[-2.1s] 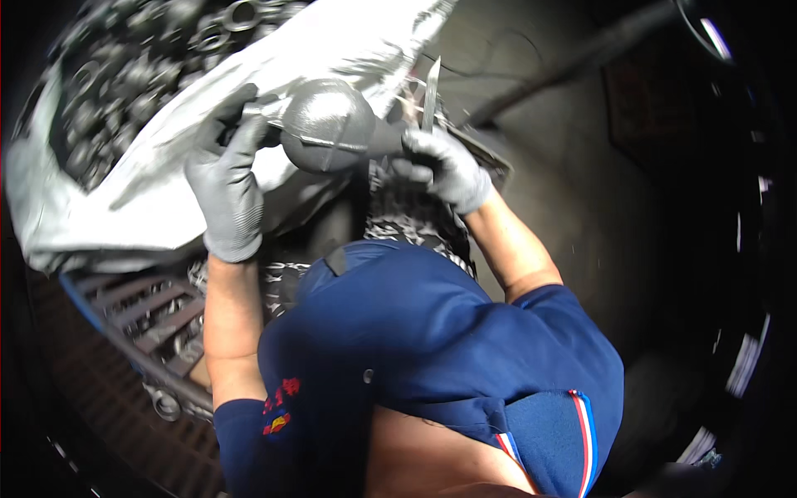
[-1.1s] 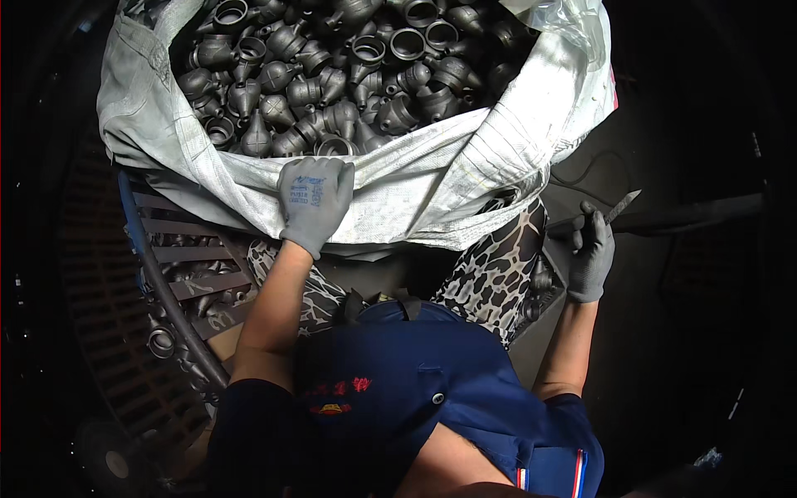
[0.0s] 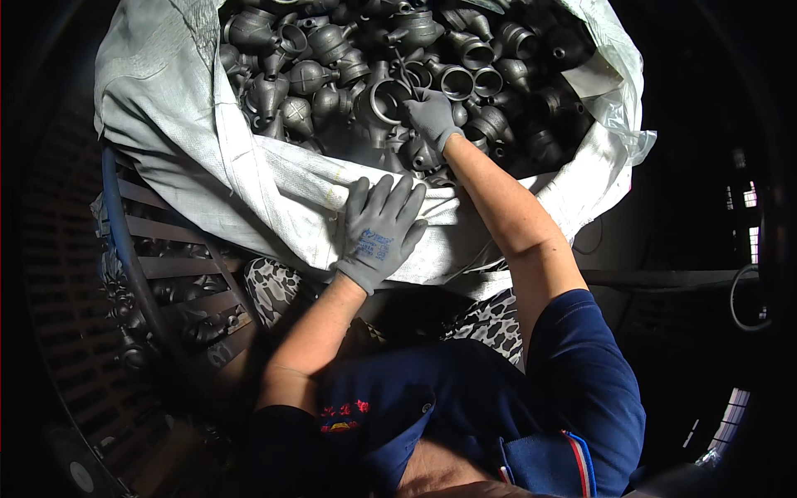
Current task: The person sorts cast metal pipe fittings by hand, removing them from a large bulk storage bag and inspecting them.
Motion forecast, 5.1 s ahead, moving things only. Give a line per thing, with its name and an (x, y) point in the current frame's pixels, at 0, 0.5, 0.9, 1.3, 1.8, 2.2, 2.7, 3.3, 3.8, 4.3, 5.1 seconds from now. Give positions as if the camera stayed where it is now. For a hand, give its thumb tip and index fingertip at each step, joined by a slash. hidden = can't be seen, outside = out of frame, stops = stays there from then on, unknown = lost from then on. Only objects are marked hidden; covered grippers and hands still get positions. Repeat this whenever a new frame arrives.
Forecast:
flat pointed metal blade: (405, 73) (478, 163) (436, 201) (453, 236) (478, 230) (485, 228) (485, 224) (469, 229) (464, 237) (499, 224) (509, 217)
gray cast metal pipe fitting: (384, 107) (425, 189) (380, 246) (364, 226) (384, 233) (391, 235) (403, 232) (399, 244) (392, 253) (404, 248) (396, 273)
left hand: (420, 222)/(419, 185) (375, 155)/(385, 126) (346, 198)/(367, 177) (304, 193)/(301, 173) (314, 206)/(316, 186) (322, 216)/(328, 187) (339, 229)/(344, 193) (352, 242)/(349, 196) (351, 236)/(345, 201) (337, 230)/(340, 216) (353, 239)/(416, 228)
right hand: (404, 99)/(404, 99) (456, 214)/(441, 217) (420, 239)/(412, 254) (424, 271)/(408, 245) (451, 249)/(434, 266) (456, 249)/(438, 248) (460, 246)/(441, 236) (454, 253)/(437, 273) (449, 252)/(422, 269) (472, 239)/(442, 242) (472, 240)/(443, 232)

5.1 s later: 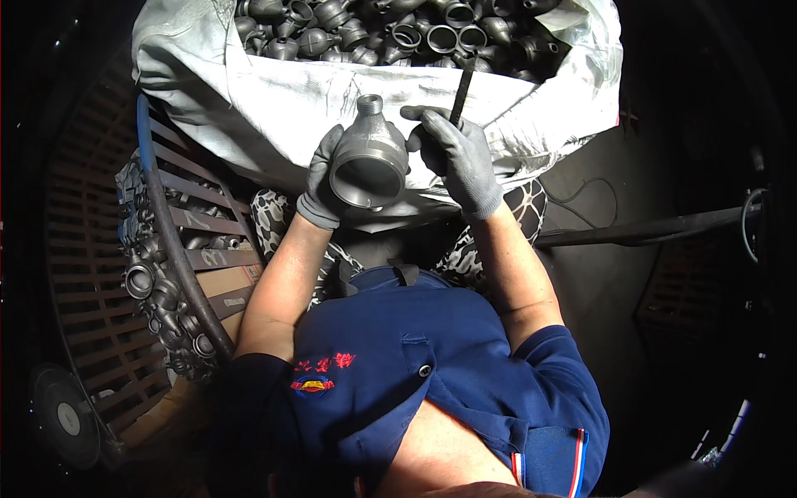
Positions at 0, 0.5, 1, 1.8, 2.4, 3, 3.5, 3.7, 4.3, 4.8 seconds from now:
flat pointed metal blade: (462, 96) (433, 144) (460, 133) (457, 108) (417, 92) (433, 163) (420, 171) (420, 181) (429, 180) (420, 167)
gray cast metal pipe fitting: (370, 162) (337, 120) (292, 74) hidden hidden hidden hidden hidden hidden hidden
left hand: (330, 125)/(390, 125) (287, 120)/(342, 95) (240, 80)/(281, 48) (81, 252)/(83, 245) (334, 79)/(326, 79) (332, 104)/(326, 106) (400, 150)/(400, 144) (389, 173)/(394, 173) (370, 171)/(376, 169) (451, 95)/(454, 86)
right hand: (428, 113)/(406, 115) (398, 169)/(381, 179) (418, 153)/(400, 143) (433, 118)/(424, 105) (416, 106)/(412, 93) (425, 147)/(419, 134) (426, 158)/(416, 138) (422, 168)/(410, 144) (427, 168)/(412, 140) (417, 166)/(413, 135)

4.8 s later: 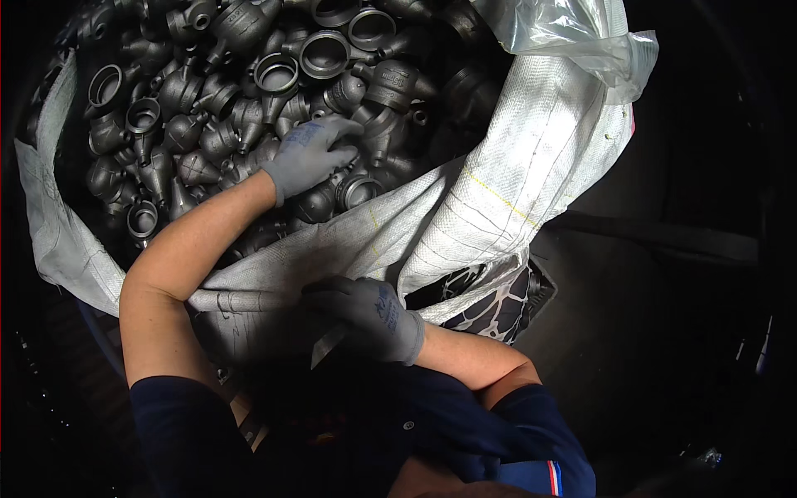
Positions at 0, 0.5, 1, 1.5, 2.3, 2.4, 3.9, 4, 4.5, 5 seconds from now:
flat pointed metal blade: (327, 345) (323, 305) (339, 196) (313, 249) (353, 317) (354, 315) (390, 384) (381, 377) (418, 308) (353, 394)
gray cast metal pipe fitting: (377, 132) (357, 125) (200, 197) (225, 288) (245, 326) (245, 325) (248, 369) (249, 367) (242, 359) (240, 339)
left hand: (354, 151)/(357, 127) (343, 117)/(337, 116) (151, 225)/(168, 190) (185, 287)/(214, 254) (211, 309)/(219, 287) (212, 310)/(222, 290) (206, 349)/(214, 340) (207, 354)/(214, 343) (198, 370)/(195, 351) (214, 305)/(219, 284)
right hand: (326, 337)/(306, 298) (327, 301)/(305, 280) (327, 218)/(314, 205) (289, 311)/(279, 263) (308, 347)/(297, 314) (308, 345)/(301, 317) (303, 382)/(282, 349) (292, 376)/(276, 347) (377, 323)/(350, 299) (294, 410)/(277, 374)

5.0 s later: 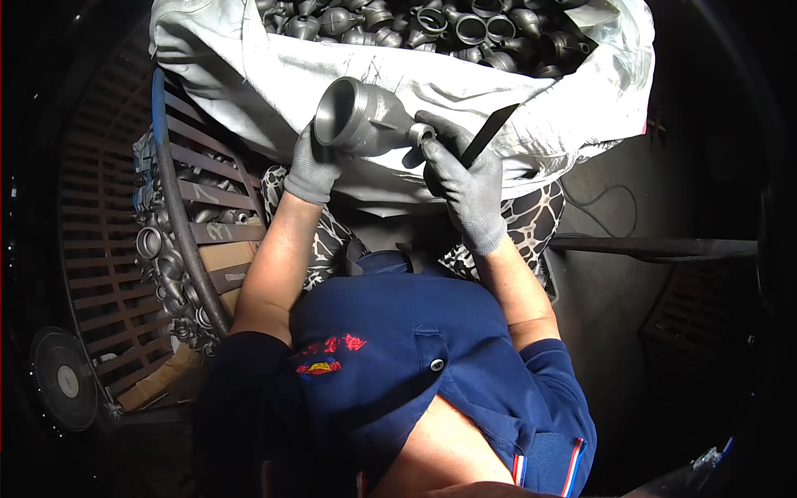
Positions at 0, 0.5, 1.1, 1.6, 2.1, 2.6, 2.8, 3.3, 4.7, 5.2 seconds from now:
flat pointed metal blade: (487, 134) (489, 134) (627, 289) (557, 290) (593, 240) (497, 141) (464, 148) (465, 150) (461, 122) (455, 117)
gray cast metal pipe fitting: (362, 118) (376, 119) (589, 236) (534, 267) hidden hidden hidden hidden hidden hidden
gray cast metal pipe fitting: (502, 66) (502, 66) (502, 66) (502, 66) (502, 66) (502, 66) (506, 63) (502, 67) (385, 118) (371, 121)
left hand: (321, 117)/(339, 102) (329, 113)/(351, 99) (396, 107)/(404, 94) (409, 109)/(410, 96) (408, 51)/(408, 42) (493, 48)/(493, 42) (497, 67)/(496, 64) (501, 66)/(510, 64) (303, 92)/(314, 75) (326, 108)/(338, 94)
right hand: (426, 137)/(420, 117) (437, 140)/(435, 122) (606, 271)/(603, 266) (540, 279)/(538, 280) (583, 239)/(568, 224) (486, 140)/(483, 132) (485, 140)/(482, 132) (480, 142)/(478, 129) (449, 145)/(426, 160) (441, 135)/(417, 162)

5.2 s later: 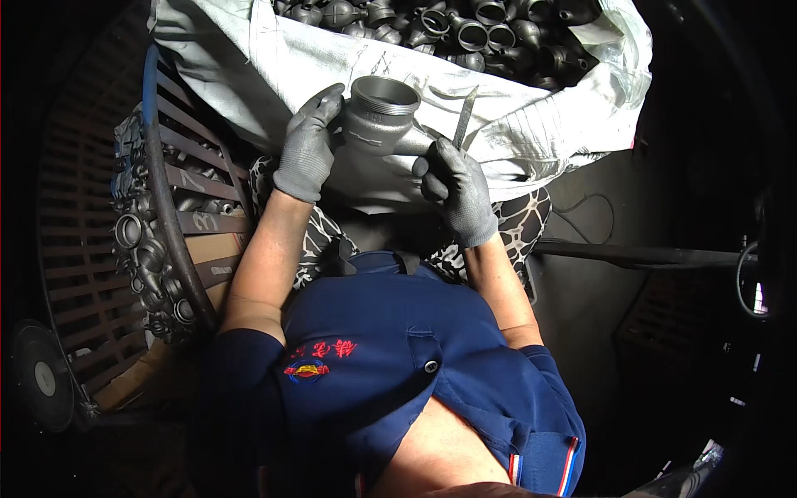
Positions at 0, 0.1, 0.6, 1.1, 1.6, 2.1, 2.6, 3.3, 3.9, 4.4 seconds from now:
flat pointed metal blade: (464, 120) (466, 119) (470, 123) (465, 128) (451, 134) (455, 135) (461, 134) (461, 133) (483, 124) (502, 126)
gray cast metal pipe fitting: (380, 116) (381, 118) (395, 118) (399, 118) (389, 126) (389, 137) (408, 144) (403, 153) (387, 140) (386, 141)
left hand: (331, 98)/(343, 85) (332, 98)/(342, 86) (337, 97)/(350, 85) (343, 102)/(358, 82) (347, 103)/(351, 88) (353, 108)/(351, 93) (382, 134)/(383, 105) (381, 133)/(375, 99) (381, 125)/(375, 104) (375, 123)/(370, 102)
right hand: (449, 136)/(422, 160) (450, 136)/(425, 167) (459, 137)/(443, 164) (458, 139)/(428, 158) (445, 148)/(415, 157) (444, 153)/(423, 164) (453, 155)/(437, 160) (457, 150)/(430, 164) (432, 124)/(423, 115) (471, 138)/(457, 129)

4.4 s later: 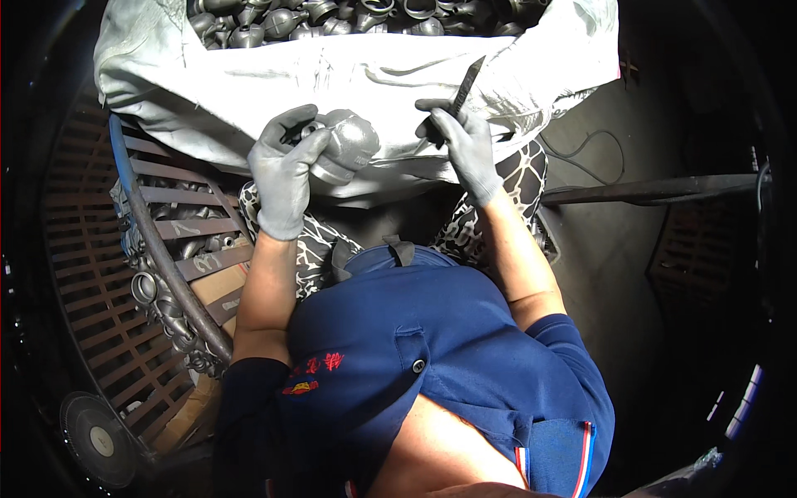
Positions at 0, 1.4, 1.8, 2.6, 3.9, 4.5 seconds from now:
flat pointed metal blade: (466, 88) (556, 110) (442, 45) (411, 106) hidden (441, 100)
left hand: (325, 129)/(315, 109) (350, 50)/(342, 40) (345, 53)/(340, 50) (454, 15)/(460, 16) unknown
right hand: (436, 111)/(419, 105) (544, 115)/(538, 101) (463, 69)/(466, 39) (415, 129)/(413, 93) (410, 107)/(405, 84) (442, 111)/(440, 86)

